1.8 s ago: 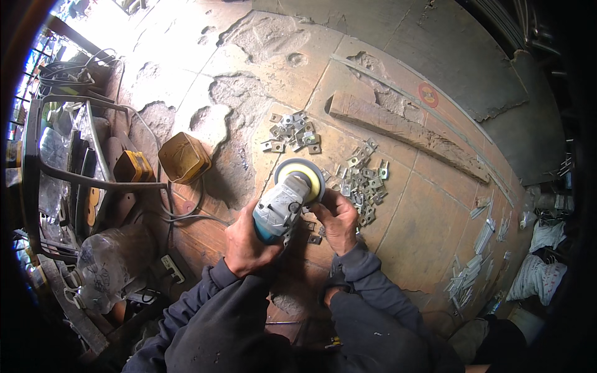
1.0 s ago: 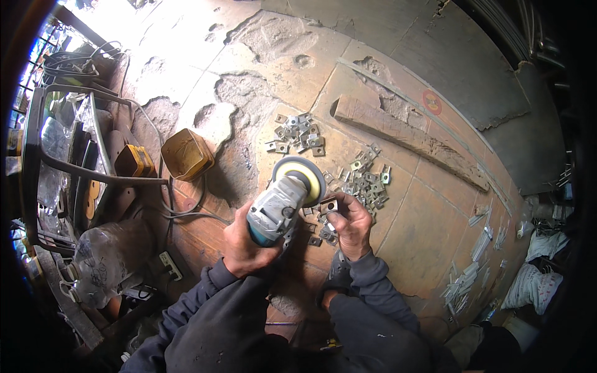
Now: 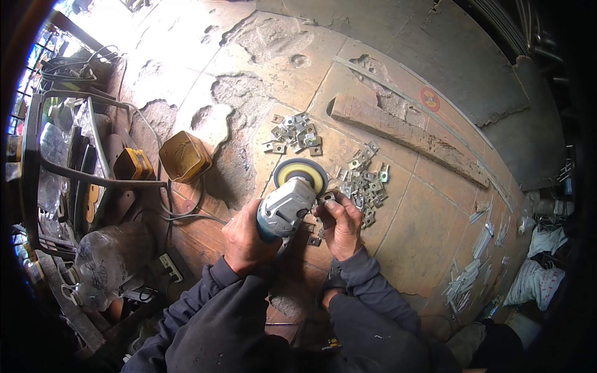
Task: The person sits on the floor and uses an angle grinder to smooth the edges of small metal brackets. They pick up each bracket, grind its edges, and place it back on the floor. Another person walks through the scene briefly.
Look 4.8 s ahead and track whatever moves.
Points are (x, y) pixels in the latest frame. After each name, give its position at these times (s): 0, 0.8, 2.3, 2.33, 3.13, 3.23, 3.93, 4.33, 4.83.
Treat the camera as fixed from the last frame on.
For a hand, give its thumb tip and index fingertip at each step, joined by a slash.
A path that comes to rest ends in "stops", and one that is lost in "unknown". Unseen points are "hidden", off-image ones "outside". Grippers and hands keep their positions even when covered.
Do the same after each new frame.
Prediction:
small metal bracket with hole: (327, 198) (328, 198) (323, 197) (323, 198) (321, 198) (315, 199) (320, 198) (328, 198) (327, 198)
right hand: (331, 203)/(325, 193) (327, 203)/(323, 196) (324, 203)/(323, 193) (323, 203)/(322, 193) (319, 202)/(319, 195) (316, 203)/(316, 196) (322, 201)/(323, 193) (329, 202)/(329, 192) (328, 203)/(329, 192)

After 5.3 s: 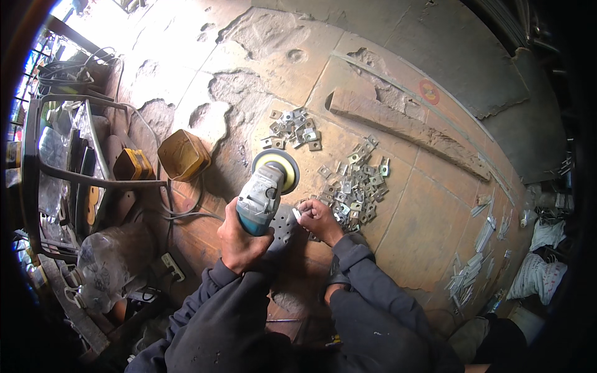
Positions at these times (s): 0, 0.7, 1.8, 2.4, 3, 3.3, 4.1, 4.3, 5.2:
teal and silver angle grinder: (262, 192) (259, 194) (266, 198) (265, 197) (265, 194) (261, 195) (269, 190) (270, 190) (245, 189)
small metal bracket with hole: (298, 214) (296, 228) (307, 194) (306, 197) (296, 209) (299, 203) (315, 201) (314, 204) (291, 214)
left hand: (267, 227)/(244, 196) (266, 228)/(241, 197) (271, 234)/(248, 199) (271, 232)/(248, 198) (274, 231)/(249, 199) (272, 232)/(247, 200) (271, 239)/(262, 192) (273, 238)/(264, 192) (258, 230)/(243, 198)
right hand: (298, 218)/(299, 210) (289, 230)/(297, 222) (314, 196)/(312, 193) (311, 198)/(307, 196) (303, 210)/(298, 209) (306, 206)/(299, 205) (328, 205)/(324, 202) (327, 204)/(325, 202) (287, 215)/(295, 210)

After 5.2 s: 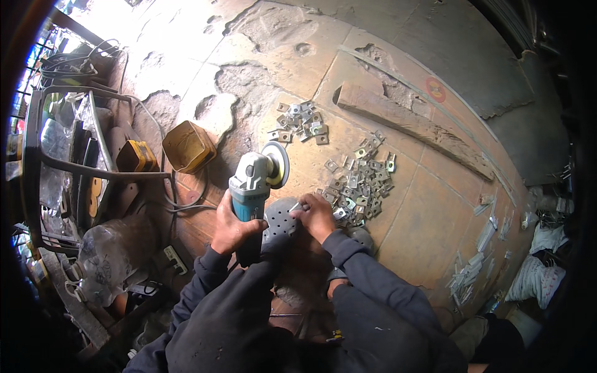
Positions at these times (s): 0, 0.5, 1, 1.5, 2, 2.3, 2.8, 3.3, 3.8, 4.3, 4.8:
teal and silver angle grinder: (252, 181) (259, 185) (266, 184) (264, 184) (260, 181) (245, 179) (252, 180) (250, 180) (247, 182) (280, 188) (279, 186)
small metal bracket with hole: (297, 208) (313, 188) (303, 199) (305, 194) (302, 196) (310, 184) hidden hidden hidden hidden hidden
small metal bracket with hole: (331, 166) (331, 166) (331, 166) (331, 166) (331, 166) (331, 166) (329, 162) (311, 200) (302, 208) (319, 191) (312, 193)
left hand: (264, 223)/(249, 190) (267, 228)/(252, 191) (273, 228)/(259, 188) (272, 229)/(258, 188) (270, 225)/(255, 187) (260, 218)/(244, 188) (264, 221)/(249, 190) (264, 220)/(247, 189) (261, 223)/(243, 191) (273, 224)/(253, 183) (277, 224)/(255, 184)
right hand: (293, 209)/(300, 204) (322, 186)/(320, 187) (312, 195)/(309, 196) (313, 190)/(308, 193) (313, 194)/(308, 193) (314, 177)/(315, 181) (326, 167)/(328, 157) (311, 202)/(313, 195) (298, 214)/(301, 202) (316, 200)/(319, 180) (302, 203)/(307, 189)

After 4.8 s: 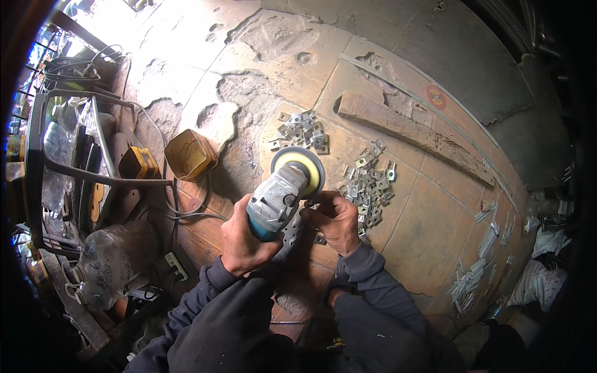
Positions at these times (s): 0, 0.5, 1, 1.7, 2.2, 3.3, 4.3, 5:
small metal bracket with hole: (312, 202) (316, 200) (316, 203) (309, 198) (314, 199) (317, 195) (324, 191) (333, 191)
right hand: (302, 213)/(307, 198) (307, 205)/(311, 191) (308, 206)/(311, 192) (302, 201)/(311, 196) (309, 204)/(314, 191) (313, 202)/(319, 192) (321, 197)/(324, 187) (329, 201)/(333, 184)

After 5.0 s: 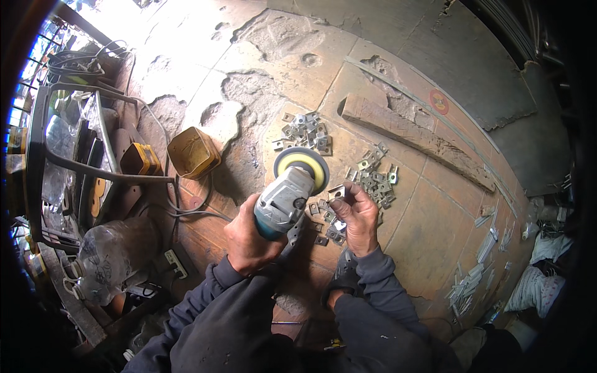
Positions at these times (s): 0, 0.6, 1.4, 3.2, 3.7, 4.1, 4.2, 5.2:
left hand: (283, 227)/(261, 193) (281, 228)/(267, 192) (290, 237)/(270, 195) (287, 237)/(269, 195) (286, 233)/(267, 196) stops
right hand: (332, 202)/(336, 186) (329, 200)/(333, 184) (327, 205)/(331, 188) (336, 201)/(338, 183) (339, 197)/(337, 187) (341, 195)/(331, 194) (342, 195)/(331, 194) (331, 202)/(332, 185)

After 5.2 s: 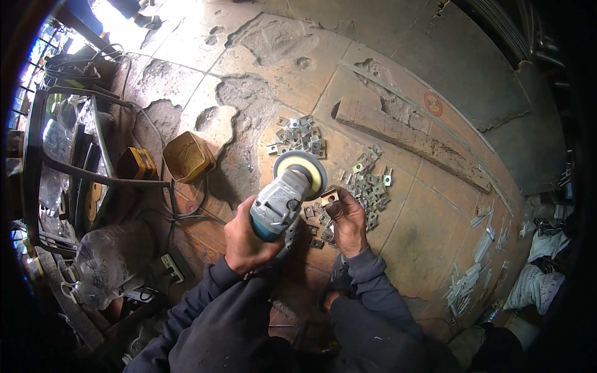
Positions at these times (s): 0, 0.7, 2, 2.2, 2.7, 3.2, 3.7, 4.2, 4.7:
teal and silver angle grinder: (282, 199) (289, 199) (246, 194) (244, 195) (267, 202) (266, 197) (268, 200) (259, 195) (272, 199)
small metal bracket with hole: (329, 198) (327, 200) (317, 213) (306, 211) (311, 199) (310, 207) (308, 208) (309, 208) (309, 202)
left hand: (281, 232)/(259, 194) (286, 235)/(264, 196) (264, 229)/(236, 202) (262, 231)/(234, 202) (272, 241)/(252, 204) (274, 235)/(254, 200) (275, 238)/(256, 203) (270, 231)/(247, 200) (275, 235)/(253, 199)
right hand: (326, 205)/(326, 188) (319, 206)/(321, 189) (319, 213)/(315, 208) (310, 209)/(306, 211) (321, 201)/(313, 200) (319, 206)/(311, 207) (315, 206)/(305, 206) (315, 205)/(310, 207) (315, 208)/(310, 209)

